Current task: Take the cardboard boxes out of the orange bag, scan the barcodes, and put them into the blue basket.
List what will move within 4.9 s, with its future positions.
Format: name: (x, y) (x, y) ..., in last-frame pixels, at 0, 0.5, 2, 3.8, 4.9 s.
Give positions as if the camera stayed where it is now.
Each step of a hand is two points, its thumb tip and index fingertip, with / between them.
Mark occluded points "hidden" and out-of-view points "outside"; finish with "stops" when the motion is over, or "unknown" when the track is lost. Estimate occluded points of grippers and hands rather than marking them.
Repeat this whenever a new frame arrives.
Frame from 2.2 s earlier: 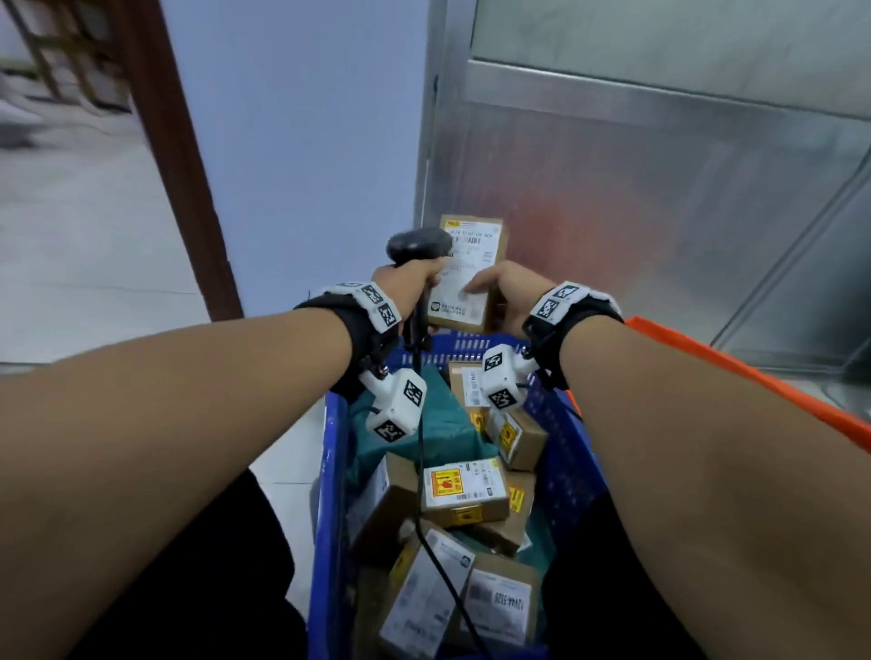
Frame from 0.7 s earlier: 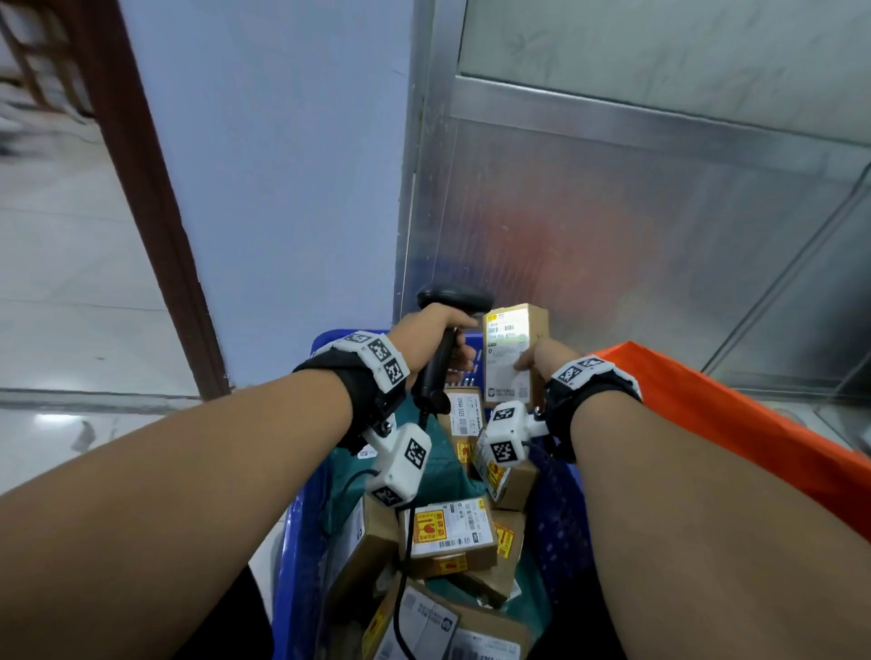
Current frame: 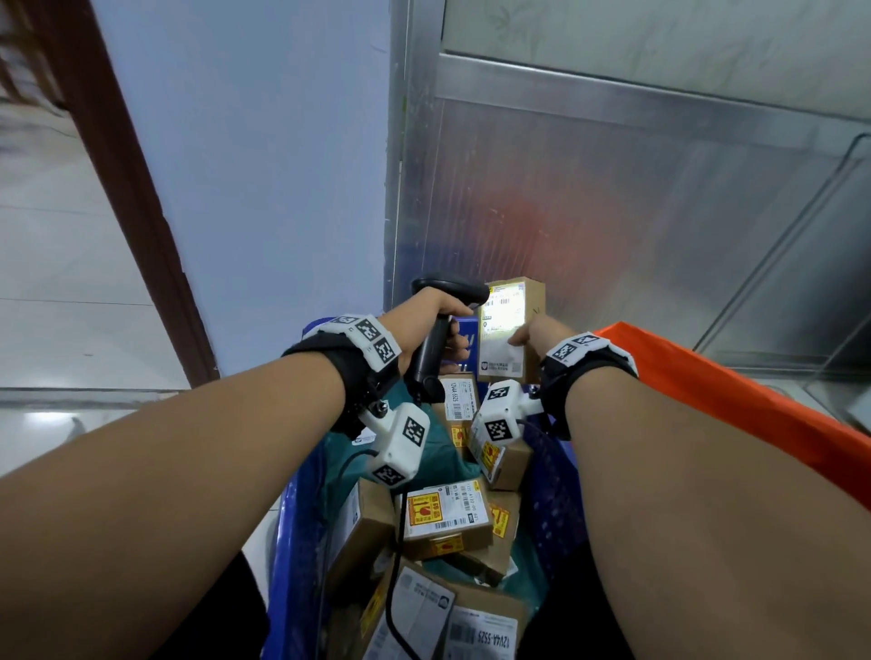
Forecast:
black barcode scanner: (438, 324) (427, 321) (411, 327) (674, 536) (462, 276)
cardboard box with white label: (510, 329) (511, 339) (522, 375) (465, 416) (465, 416)
cardboard box with handwritten number: hidden hidden hidden (675, 568) (516, 263)
left hand: (471, 317)/(458, 329) (458, 316)/(443, 327) (442, 319)/(429, 331) (673, 552)/(680, 559) (527, 284)/(496, 298)
right hand: (506, 347)/(518, 350) (516, 361)/(522, 359) (529, 390)/(537, 392) (670, 557)/(657, 567) (491, 292)/(500, 312)

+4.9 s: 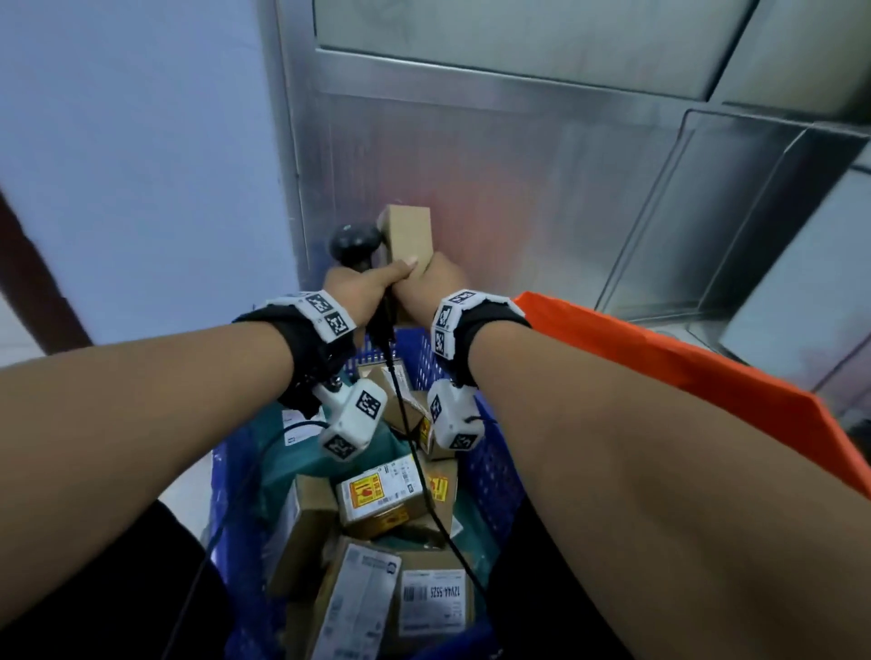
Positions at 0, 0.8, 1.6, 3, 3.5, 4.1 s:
black barcode scanner: (359, 259) (353, 234) (372, 268) (385, 328) (388, 323) (394, 315)
cardboard box with handwritten number: (407, 241) (413, 221) (461, 257) (469, 313) (464, 320) (474, 318)
left hand: (419, 259)/(396, 276) (403, 206)/(398, 231) (401, 260)/(401, 282) (416, 327)/(402, 343) (420, 319)/(406, 337) (424, 316)/(407, 333)
right hand: (388, 270)/(402, 289) (427, 218)/(403, 254) (459, 271)/(459, 270) (468, 294)/(481, 297) (464, 295)/(481, 301) (479, 296)/(490, 305)

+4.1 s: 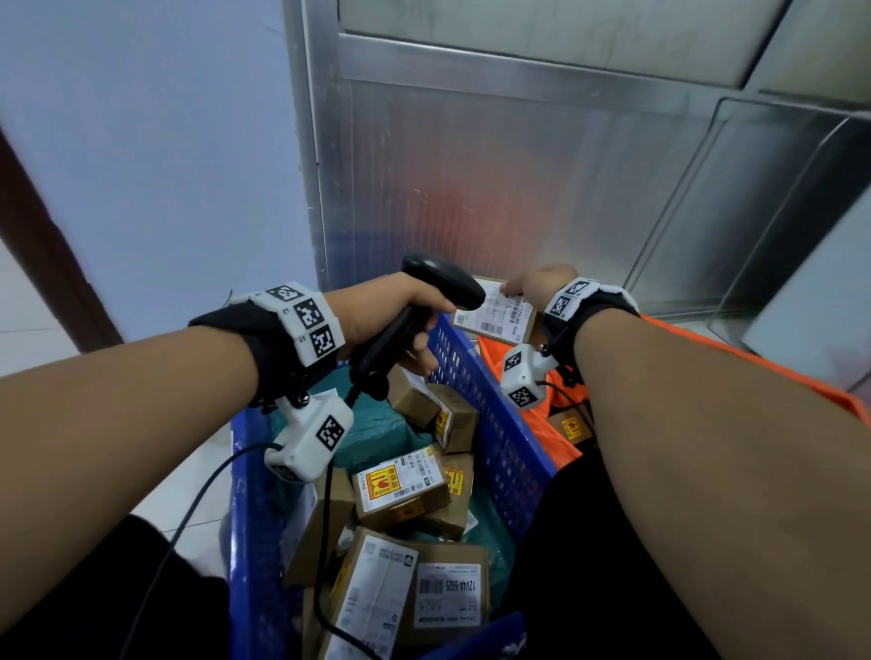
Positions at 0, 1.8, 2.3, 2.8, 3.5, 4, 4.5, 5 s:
black barcode scanner: (419, 308) (481, 281) (617, 320) (631, 422) (608, 391) (534, 229) (272, 236) (274, 247)
cardboard box with handwritten number: (495, 312) (484, 549) stops
cardboard box with yellow fragile stickers: hidden hidden hidden (648, 498) (608, 459) (559, 275) (355, 271) (346, 210)
left hand: (449, 308)/(432, 326) (503, 299)/(502, 311) (630, 339)/(631, 344) (636, 436)/(635, 440) (616, 404)/(614, 413) (550, 252)/(539, 264) (303, 249)/(306, 264) (303, 255)/(308, 267)
right hand: (503, 289)/(514, 299) (526, 358)/(534, 367) (650, 443)/(651, 445) (660, 494)/(677, 474) (610, 491)/(632, 467) (561, 300)/(580, 286) (339, 281)/(361, 300) (373, 203)/(339, 227)

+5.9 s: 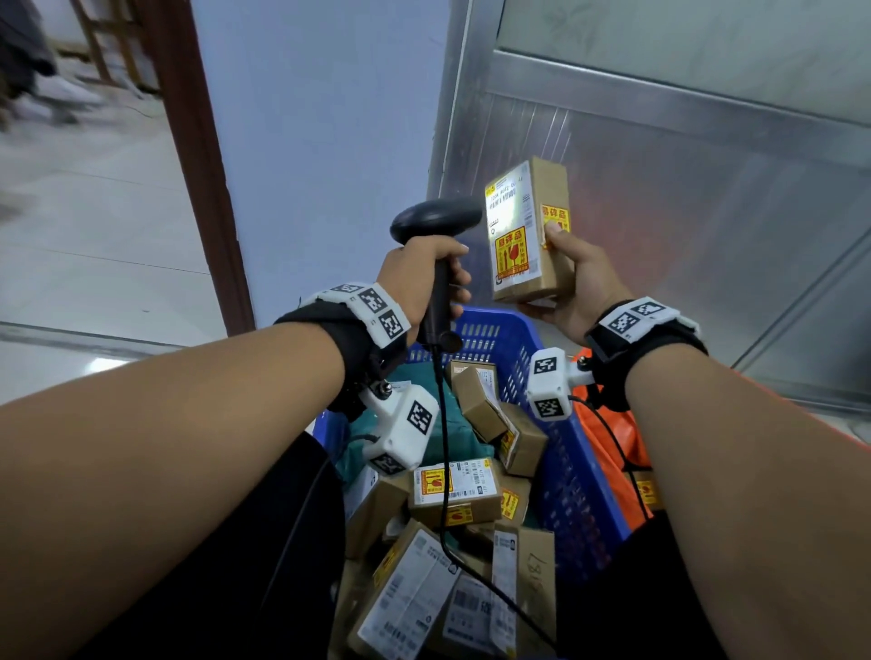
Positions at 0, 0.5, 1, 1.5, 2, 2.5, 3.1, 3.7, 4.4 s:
black barcode scanner: (435, 256) (435, 254) (437, 261) (436, 265) (435, 296) (508, 295) (755, 476) (739, 513) (617, 241)
cardboard box with yellow fragile stickers: (528, 231) (545, 240) (559, 246) (556, 253) (537, 473) stops
cardboard box with yellow fragile stickers: (834, 591) (834, 591) (834, 591) (834, 591) (834, 591) (834, 591) (834, 591) (812, 619) (676, 318)
left hand: (465, 256)/(459, 268) (462, 250)/(455, 268) (463, 253)/(457, 275) (461, 255)/(455, 278) (460, 292)/(456, 308) (534, 295)/(527, 311) (779, 495)/(756, 505) (741, 536)/(738, 545) (630, 273)/(626, 281)
right hand: (544, 228)/(522, 240) (558, 242)/(541, 250) (574, 245)/(557, 254) (569, 251)/(557, 263) (539, 335)/(558, 366) (626, 343)/(633, 370) (802, 602)/(804, 615) (743, 592)/(755, 598) (712, 281)/(705, 321)

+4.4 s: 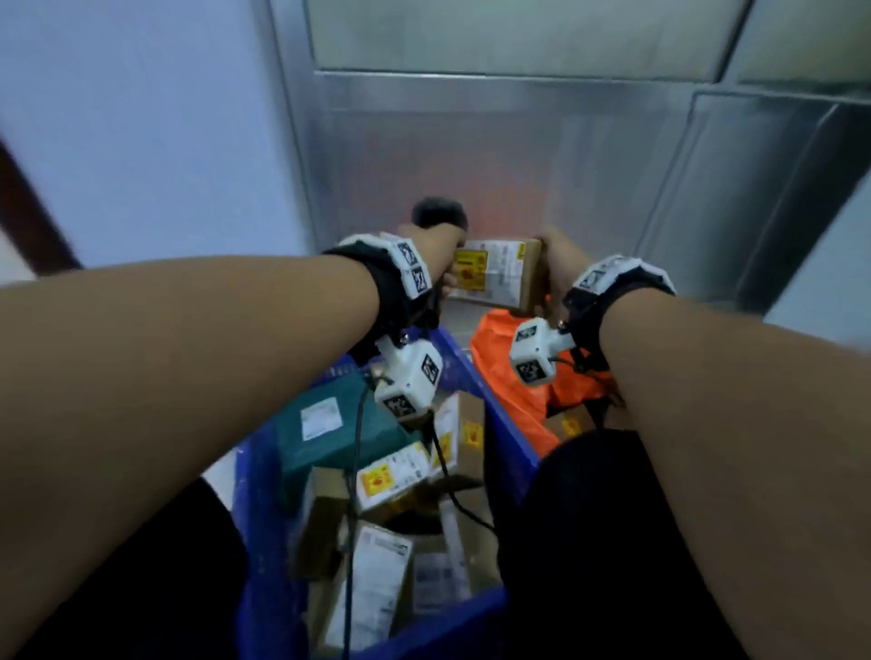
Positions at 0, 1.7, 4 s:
black barcode scanner: (438, 222) (342, 276) (339, 308)
cardboard box with yellow fragile stickers: (495, 274) (405, 293) (427, 336)
left hand: (461, 245)/(453, 253) (365, 283)/(357, 294) (364, 305)/(362, 321)
right hand: (526, 236)/(528, 269) (401, 254)/(414, 258) (417, 295)/(417, 300)

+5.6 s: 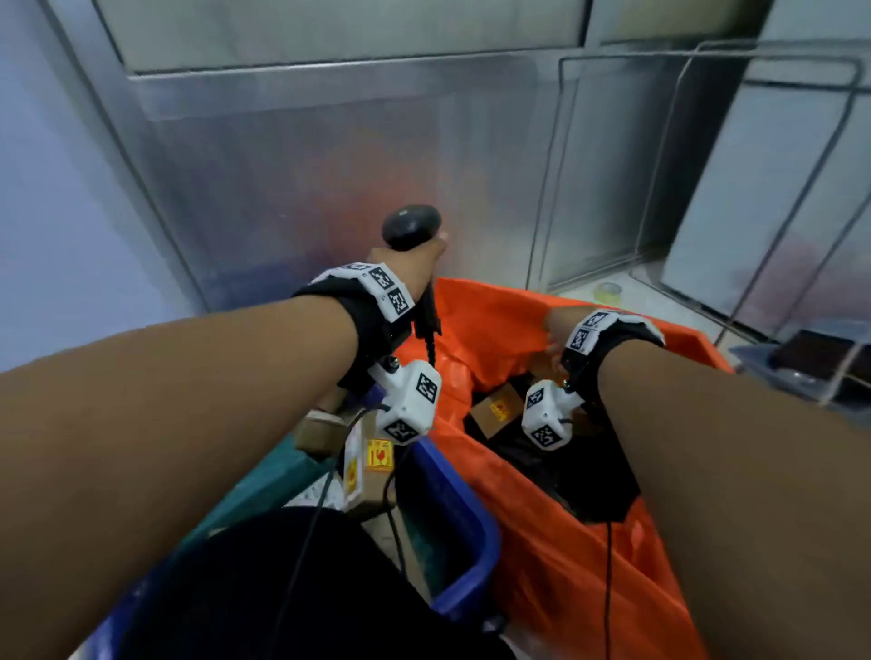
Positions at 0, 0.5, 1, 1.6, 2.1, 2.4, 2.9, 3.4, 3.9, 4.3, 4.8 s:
black barcode scanner: hidden hidden (481, 386) (484, 345) (307, 213) (131, 261) (145, 333) (173, 361) (208, 363) (211, 362) (200, 363)
cardboard box with yellow fragile stickers: (497, 410) (497, 410) (508, 406) (508, 372) (361, 226) (225, 282) (234, 303) (272, 302) (300, 340) (338, 356) (356, 358)

